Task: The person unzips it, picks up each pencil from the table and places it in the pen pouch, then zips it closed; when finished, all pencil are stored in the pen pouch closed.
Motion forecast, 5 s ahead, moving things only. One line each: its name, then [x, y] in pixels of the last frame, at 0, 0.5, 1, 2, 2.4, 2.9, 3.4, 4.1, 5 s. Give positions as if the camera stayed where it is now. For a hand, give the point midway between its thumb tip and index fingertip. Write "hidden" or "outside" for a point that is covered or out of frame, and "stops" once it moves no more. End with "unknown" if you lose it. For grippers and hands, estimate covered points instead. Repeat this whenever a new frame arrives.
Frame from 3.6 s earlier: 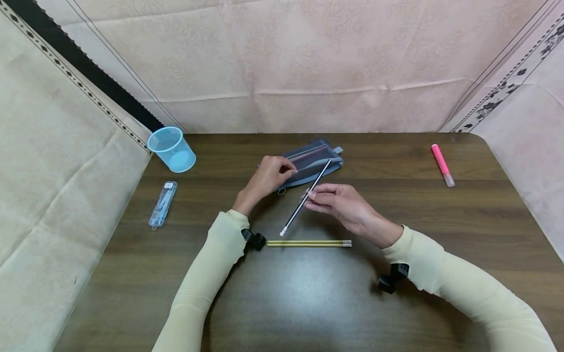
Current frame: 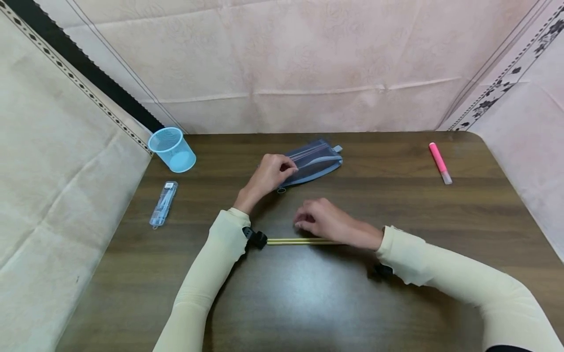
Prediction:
yellow pencil: [308, 240] [306, 239] [304, 237] [305, 224] [307, 211] [307, 194] [307, 192] [307, 178] [313, 161]
right hand: [294, 225] [302, 238] [302, 238] [306, 225] [303, 213] [304, 192] [308, 188] [309, 173] [308, 163]

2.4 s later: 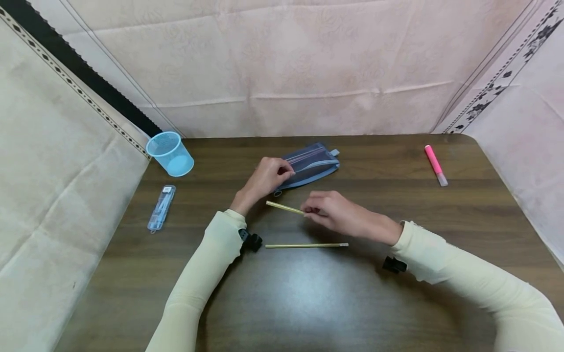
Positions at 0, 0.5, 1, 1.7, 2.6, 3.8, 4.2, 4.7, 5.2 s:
yellow pencil: [305, 213] [305, 196] [304, 195] [305, 181] [310, 163] hidden hidden hidden hidden
yellow pencil: [307, 245] [307, 245] [307, 245] [307, 245] [307, 245] [307, 245] [304, 245] [302, 243] [305, 227]
right hand: [301, 215] [302, 194] [305, 191] [307, 176] [305, 166] [295, 244] [302, 247] [300, 245] [305, 232]

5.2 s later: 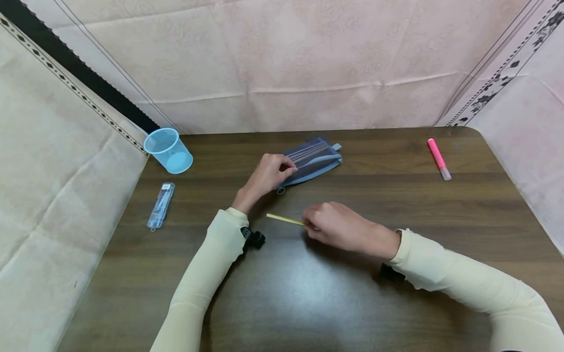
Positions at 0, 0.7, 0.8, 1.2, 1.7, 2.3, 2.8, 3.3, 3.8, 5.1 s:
yellow pencil: [306, 225] [305, 205] [304, 204] [305, 192] [306, 176] [311, 163] hidden hidden hidden hidden
left hand: [294, 170] [294, 171] [294, 171] [295, 171] [294, 171] [296, 171] [296, 171] [291, 175] [277, 188] [278, 178]
right hand: [306, 230] [304, 201] [304, 198] [307, 189] [310, 172] [308, 165] [307, 167] [306, 203] [303, 223] [288, 178]

